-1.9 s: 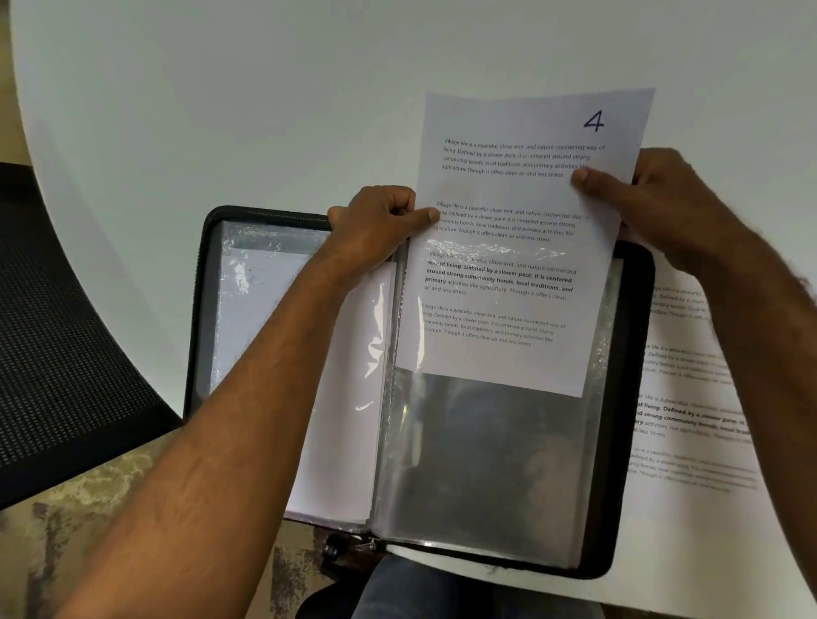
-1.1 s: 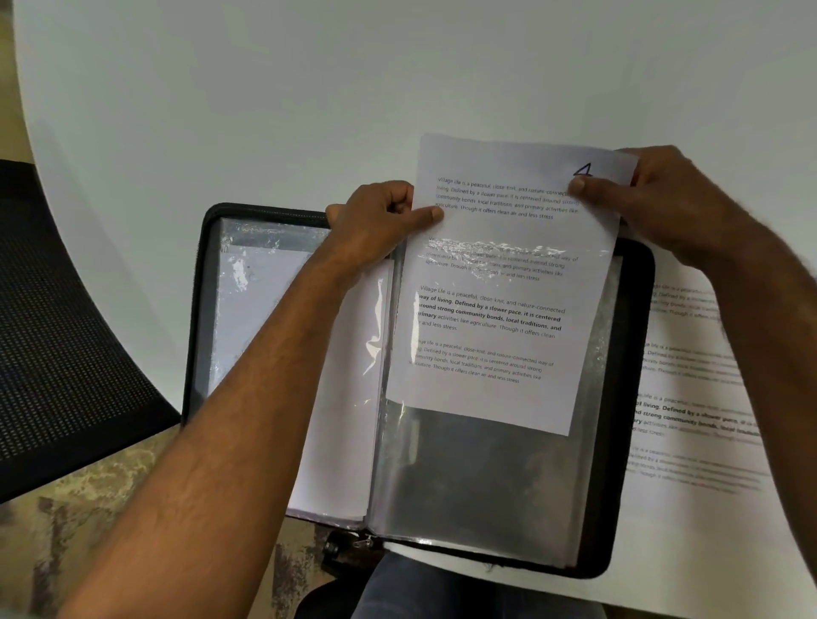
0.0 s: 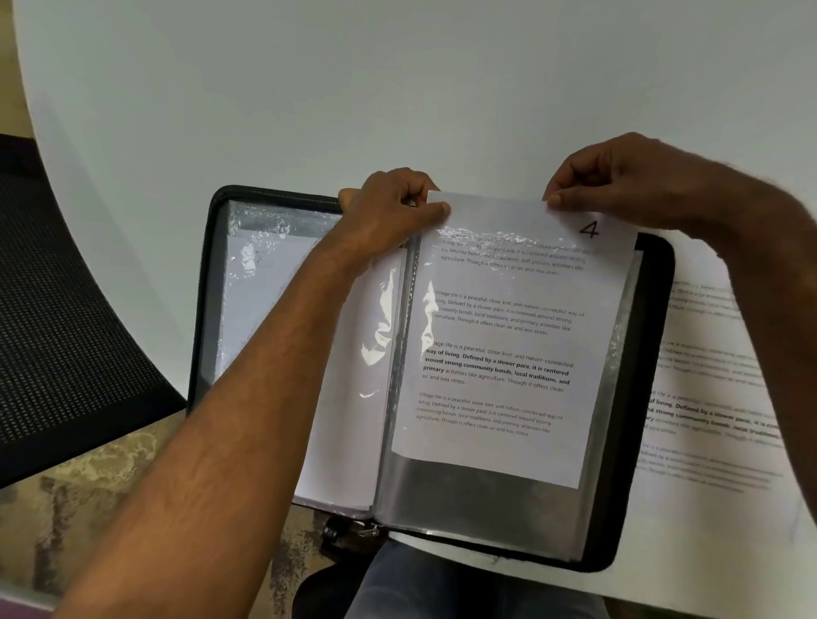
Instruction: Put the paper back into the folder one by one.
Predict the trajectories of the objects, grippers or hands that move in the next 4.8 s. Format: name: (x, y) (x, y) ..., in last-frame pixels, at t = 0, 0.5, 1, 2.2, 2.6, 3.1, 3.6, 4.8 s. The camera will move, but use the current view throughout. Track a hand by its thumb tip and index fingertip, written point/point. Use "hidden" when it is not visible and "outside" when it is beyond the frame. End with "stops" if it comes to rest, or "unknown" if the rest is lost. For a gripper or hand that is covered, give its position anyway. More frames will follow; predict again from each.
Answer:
printed sheet numbered 4: (507, 341) (500, 368) (489, 395) (496, 401) (476, 402) (338, 366) (331, 351) (284, 352)
black zip folder with clear sleeves: (396, 374) (396, 374) (396, 374) (391, 379) (394, 380) (404, 378) (412, 362) (401, 378)
left hand: (442, 202)/(429, 212) (454, 201)/(439, 211) (454, 204)/(439, 215) (461, 235)/(445, 221) (436, 348)/(425, 309) (266, 318)/(329, 322) (258, 333)/(221, 308) (600, 358)/(604, 300)
right hand: (548, 202)/(547, 209) (533, 232)/(536, 238) (520, 265)/(512, 266) (581, 324)/(626, 277) (534, 390)/(526, 384) (344, 390)/(317, 388) (339, 453)/(317, 401) (658, 389)/(681, 339)

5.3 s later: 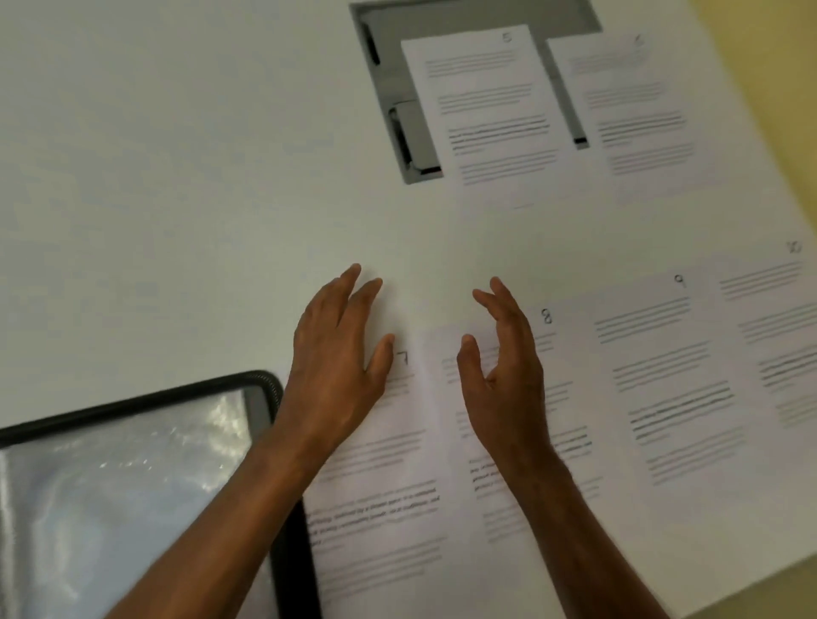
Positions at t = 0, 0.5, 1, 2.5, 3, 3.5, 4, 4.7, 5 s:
printed sheet numbered 5: (490, 119) (490, 119) (495, 108) (381, 200) (249, 394) (266, 415) (299, 378) (273, 315) (249, 265)
black zip folder with clear sleeves: (51, 562) (51, 562) (51, 562) (51, 562) (51, 562) (51, 562) (51, 562) outside outside
left hand: (391, 337)/(373, 280) (457, 206)/(438, 168) (480, 176)/(450, 163) (313, 288)/(313, 262) (141, 500)/(151, 465) (94, 504)/(78, 449) (90, 502)/(82, 458) (70, 467)/(65, 452) (81, 463)/(86, 470)
right hand: (470, 337)/(478, 295) (521, 204)/(550, 169) (526, 177)/(560, 155) (485, 235)/(503, 224) (303, 415)/(306, 400) (292, 450)/(300, 430) (317, 427)/(325, 408) (266, 370)/(288, 354) (238, 341)/(273, 319)

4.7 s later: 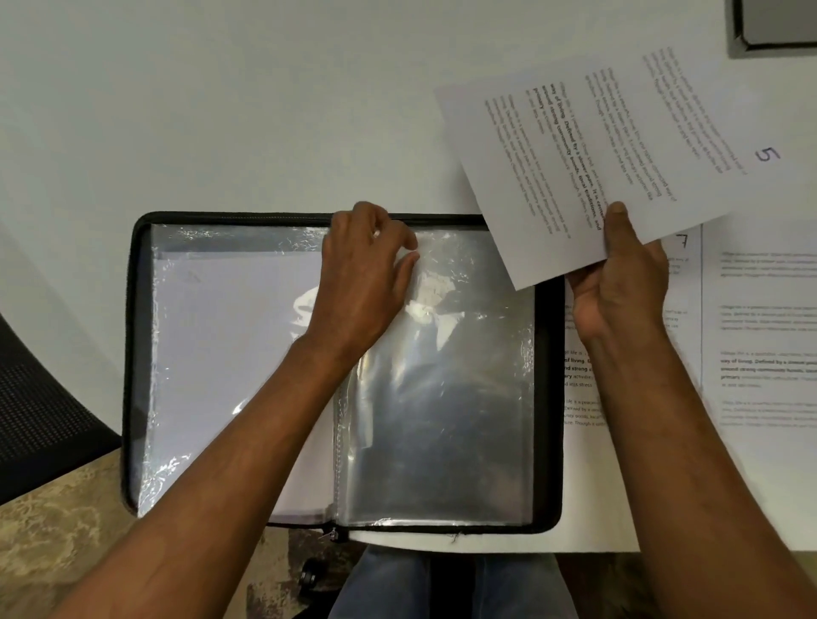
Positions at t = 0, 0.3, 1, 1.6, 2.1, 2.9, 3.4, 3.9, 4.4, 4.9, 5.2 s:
printed sheet numbered 5: (606, 160) (600, 102) (543, 55) (460, 114) (467, 127) (477, 128) (469, 129) (440, 186) (437, 217) (432, 251) (436, 259)
left hand: (410, 253)/(404, 241) (409, 254)/(414, 260) (405, 257)/(415, 260) (410, 230)/(418, 235) (393, 227)/(394, 228) (349, 200)/(358, 204) (364, 204)/(357, 217) (360, 189)/(352, 212) (355, 188)/(351, 210) (357, 190)/(344, 214) (364, 204)/(344, 226)
right hand: (604, 205)/(610, 201) (586, 172)/(603, 164) (533, 133)/(548, 119) (498, 169)/(499, 149) (505, 169)/(504, 150) (514, 168)/(513, 148) (510, 170)/(507, 150) (488, 212)/(480, 193) (488, 203)/(480, 201) (482, 208)/(478, 200) (488, 181)/(481, 177)

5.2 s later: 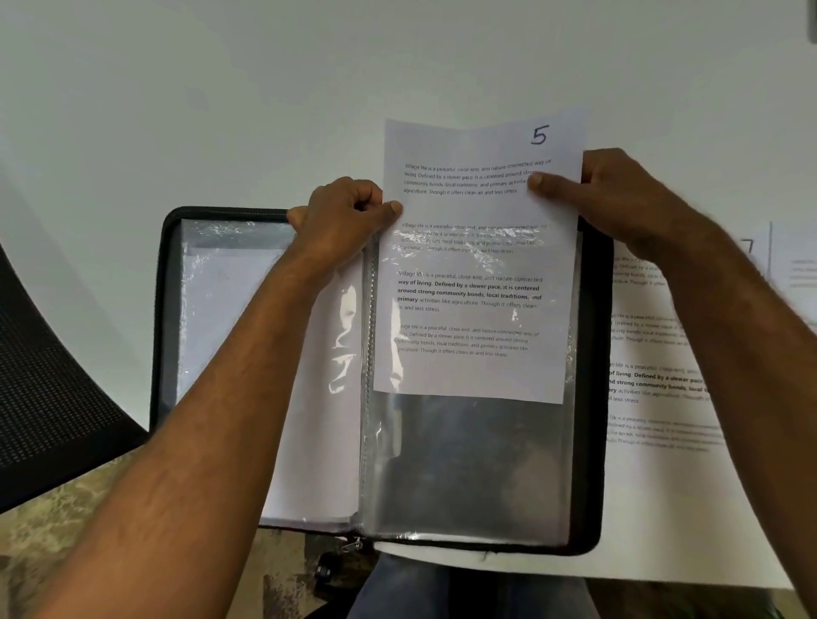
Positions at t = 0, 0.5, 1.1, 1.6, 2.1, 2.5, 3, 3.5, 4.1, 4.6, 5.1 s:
printed sheet numbered 5: (476, 262) (475, 287) (471, 331) (465, 357) (469, 379) (462, 394) (464, 396) (464, 394) (423, 418) (285, 402) (293, 381)
left hand: (398, 201)/(377, 225) (397, 200)/(378, 220) (399, 206)/(373, 224) (399, 209)/(399, 214) (407, 220)/(396, 224) (409, 223)/(403, 223) (408, 214)/(399, 223) (400, 230)/(395, 225) (366, 333)/(370, 299) (209, 291)/(262, 290) (273, 337)/(222, 295)
right hand: (534, 178)/(526, 174) (532, 183)/(526, 181) (519, 205)/(515, 203) (497, 233)/(497, 235) (501, 250)/(496, 250) (485, 278)/(480, 269) (495, 208)/(496, 223) (527, 332)/(552, 296) (457, 349)/(411, 349) (286, 386)/(268, 375) (332, 408)/(315, 376)

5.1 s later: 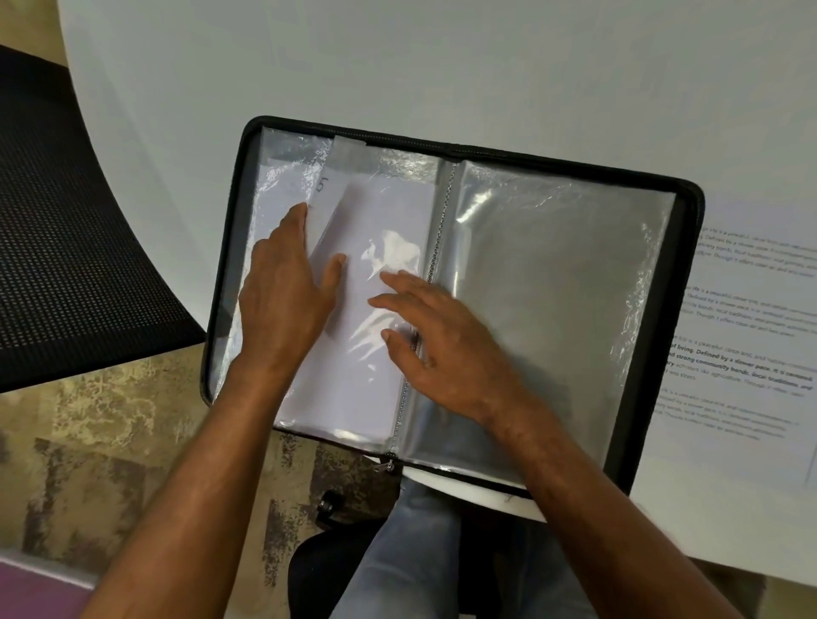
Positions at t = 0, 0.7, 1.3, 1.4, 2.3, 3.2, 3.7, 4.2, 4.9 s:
printed sheet numbered 5: (347, 306) (322, 298) stops
left hand: (340, 255)/(297, 206) (329, 258)/(295, 184) (524, 230)/(521, 171) (535, 220)/(538, 173) (804, 186)/(807, 154) outside outside outside outside
right hand: (391, 330)/(377, 298) (572, 253)/(641, 198) (600, 250)/(603, 214) (605, 253)/(608, 214) outside outside outside outside outside

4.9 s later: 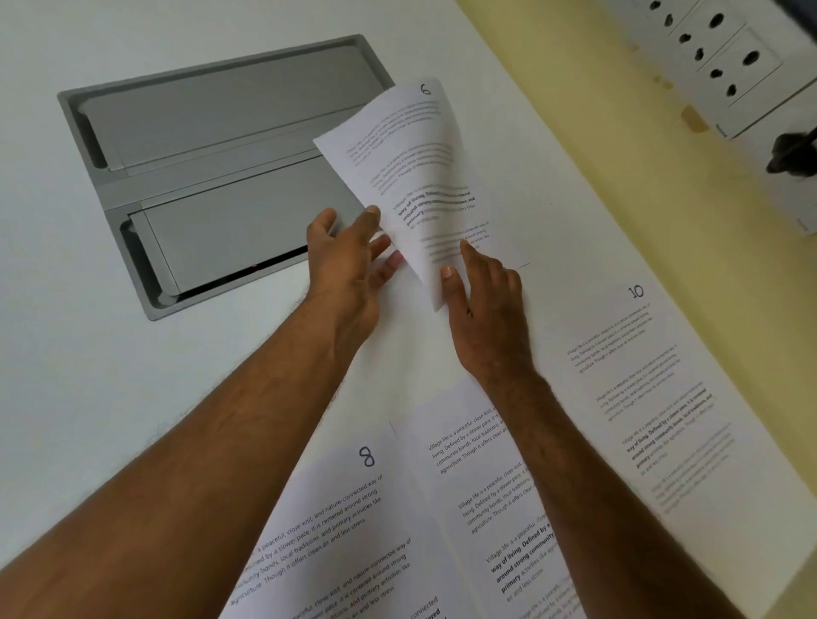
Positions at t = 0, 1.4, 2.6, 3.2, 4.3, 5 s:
printed sheet numbered 6: (425, 191) outside outside outside outside outside
left hand: (377, 214)/(341, 215) outside outside outside outside outside
right hand: (452, 270)/(468, 245) outside outside outside outside outside

